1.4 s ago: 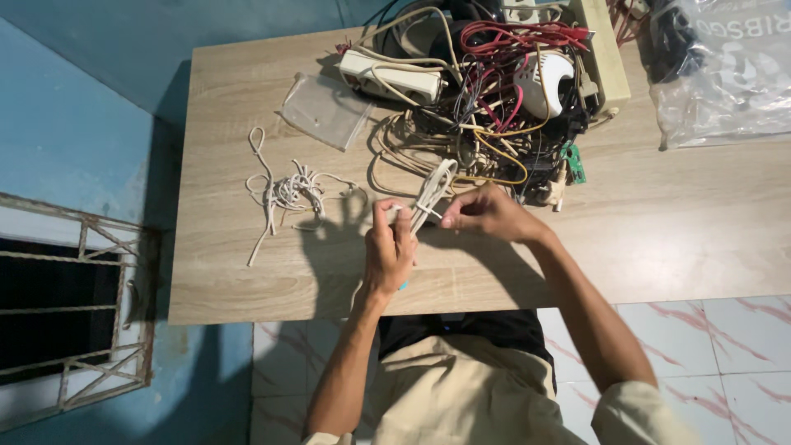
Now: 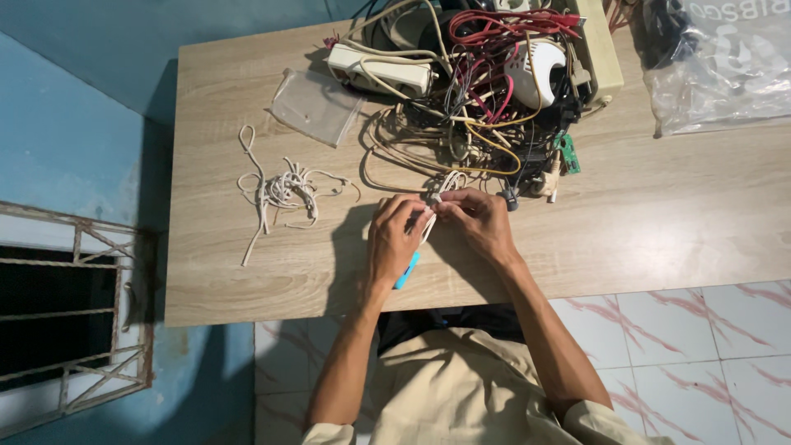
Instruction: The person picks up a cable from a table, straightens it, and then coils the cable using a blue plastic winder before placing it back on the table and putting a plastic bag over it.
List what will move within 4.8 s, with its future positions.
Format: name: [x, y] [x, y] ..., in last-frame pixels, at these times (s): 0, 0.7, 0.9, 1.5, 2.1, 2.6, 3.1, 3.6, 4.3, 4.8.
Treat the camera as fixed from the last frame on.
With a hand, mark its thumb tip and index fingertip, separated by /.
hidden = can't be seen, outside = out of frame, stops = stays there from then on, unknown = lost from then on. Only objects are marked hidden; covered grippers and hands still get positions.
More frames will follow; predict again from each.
coiled white cable with blue plastic piece: [426, 226] [425, 224] [427, 225] [427, 225] [427, 223] [429, 221] [425, 227] [425, 219] [424, 215] [406, 192]
left hand: [430, 214]/[422, 209] [431, 208]/[431, 202] [433, 210]/[435, 202] [430, 208]/[431, 199] [430, 209]/[433, 195] [426, 204]/[433, 191] [429, 209]/[439, 197] [419, 197]/[422, 195] [405, 194]/[407, 192] [376, 181]/[381, 174]
right hand: [445, 204]/[442, 198] [445, 203]/[440, 202] [446, 198]/[445, 197] [438, 211]/[435, 203] [448, 220]/[432, 205] [442, 217]/[440, 204] [442, 222]/[437, 208] [449, 213]/[445, 203] [445, 216]/[446, 198] [420, 238]/[427, 209]

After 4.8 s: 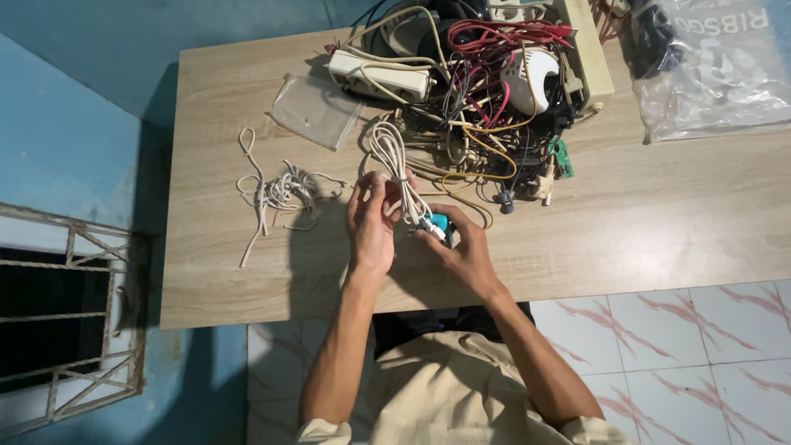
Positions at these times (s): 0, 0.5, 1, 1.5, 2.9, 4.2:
coiled white cable with blue plastic piece: [407, 192] [418, 179] [436, 181] [497, 189] outside [724, 91]
large clear plastic bag with white lettering: [714, 57] [714, 57] [714, 57] [714, 57] [765, 48] [772, 37]
left hand: [379, 180]/[383, 174] [404, 184]/[399, 166] [323, 213]/[391, 166] [453, 181]/[457, 161] [666, 132]/[715, 95] [682, 138]/[739, 111]
right hand: [420, 237]/[427, 210] [531, 162]/[473, 156] [568, 181]/[496, 165] [570, 204]/[556, 174] outside [699, 86]/[721, 77]

